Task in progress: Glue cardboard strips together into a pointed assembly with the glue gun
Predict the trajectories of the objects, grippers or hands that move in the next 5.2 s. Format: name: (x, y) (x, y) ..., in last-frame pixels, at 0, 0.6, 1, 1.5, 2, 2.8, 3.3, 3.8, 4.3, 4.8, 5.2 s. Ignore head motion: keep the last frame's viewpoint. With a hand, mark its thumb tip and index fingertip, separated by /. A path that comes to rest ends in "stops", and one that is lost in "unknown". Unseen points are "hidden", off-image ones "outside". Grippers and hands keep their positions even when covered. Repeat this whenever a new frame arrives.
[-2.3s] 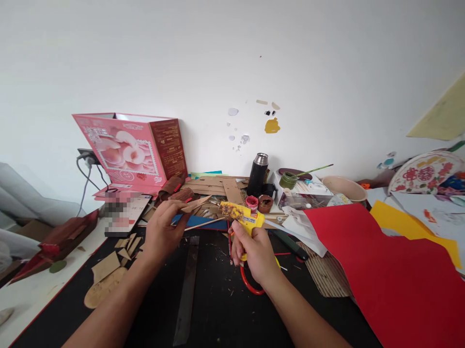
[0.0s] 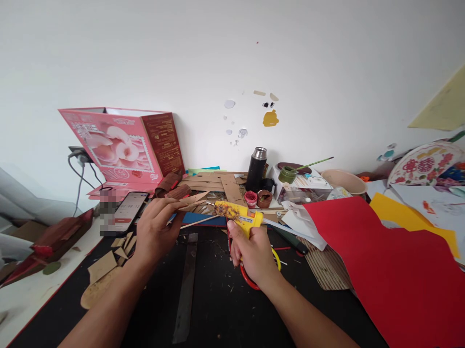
right hand: (228, 219)/(237, 255) (228, 218)/(237, 253) (227, 219)/(233, 246) (227, 218)/(234, 246) (228, 219)/(230, 241) (228, 219)/(231, 240) (228, 219)/(234, 246) (228, 218)/(235, 247) (228, 218)/(233, 245) stops

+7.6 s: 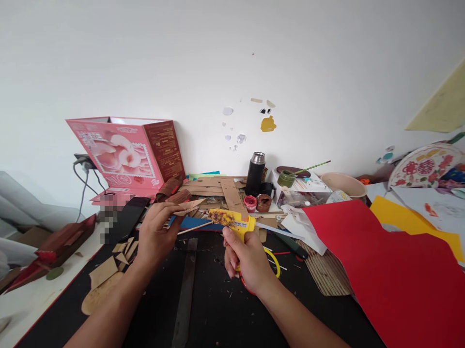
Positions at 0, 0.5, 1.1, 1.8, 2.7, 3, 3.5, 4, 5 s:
right hand: (225, 225)/(226, 248) (225, 224)/(226, 250) (225, 225)/(227, 248) (226, 224)/(227, 247) (226, 224)/(227, 248) (226, 223)/(229, 250) (227, 222)/(230, 250) (226, 222)/(231, 251) (226, 223)/(236, 255)

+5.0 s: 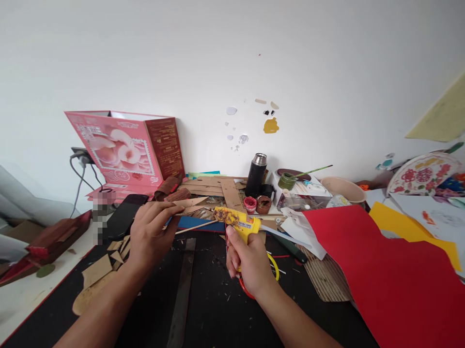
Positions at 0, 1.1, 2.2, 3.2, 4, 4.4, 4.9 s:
right hand: (227, 224)/(236, 258) (227, 225)/(230, 253) (227, 224)/(229, 250) (230, 223)/(230, 251) (229, 224)/(227, 247) stops

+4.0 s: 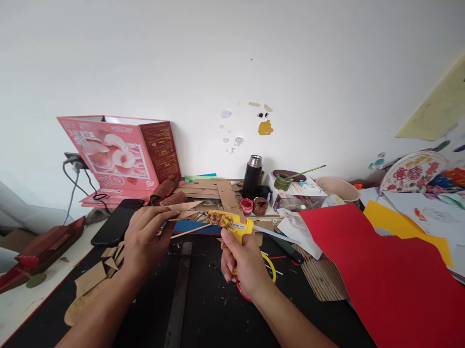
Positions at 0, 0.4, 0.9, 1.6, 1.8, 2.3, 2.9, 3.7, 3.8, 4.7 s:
yellow hot glue gun: (233, 223) (233, 223) (234, 223) (232, 224) (232, 224) (231, 224) (199, 263) (200, 266) (200, 265) (196, 273)
pointed cardboard strip assembly: (182, 209) (182, 209) (181, 208) (183, 209) (183, 209) (171, 205) (161, 202) (170, 204) (172, 204) (175, 213)
left hand: (173, 215)/(179, 215) (173, 215)/(180, 215) (174, 214)/(179, 214) (174, 214)/(180, 215) (175, 215)/(181, 214) (169, 209)/(172, 211) (160, 206)/(162, 207) (168, 209)/(174, 206) (170, 210)/(177, 207) (178, 219)/(186, 219)
right hand: (224, 227)/(223, 250) (224, 226)/(223, 249) (224, 226)/(223, 249) (222, 228)/(220, 250) (222, 227)/(220, 250) (220, 228)/(216, 248) (177, 272)/(187, 289) (193, 268)/(209, 283) (193, 269)/(212, 284) (212, 233)/(212, 248)

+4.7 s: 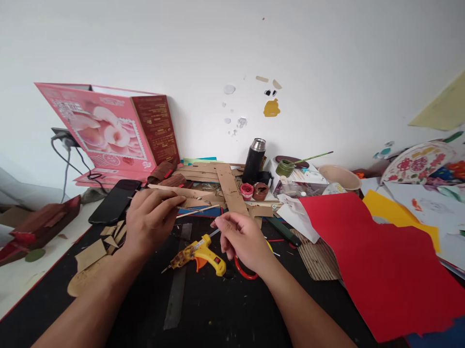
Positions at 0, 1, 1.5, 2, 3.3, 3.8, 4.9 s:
pointed cardboard strip assembly: (174, 194) (188, 203) (171, 188) (149, 182) (191, 235) stops
left hand: (177, 200)/(186, 200) (184, 210)/(197, 208) (164, 193)/(169, 194) (150, 182)/(155, 172) (131, 180)/(163, 185) (149, 201)/(164, 203) (138, 183)/(145, 193)
right hand: (214, 215)/(213, 230) (219, 210)/(218, 225) (224, 206)/(233, 230) (202, 228)/(207, 231) (187, 256)/(209, 263) (186, 255)/(209, 262) (185, 258)/(204, 263)

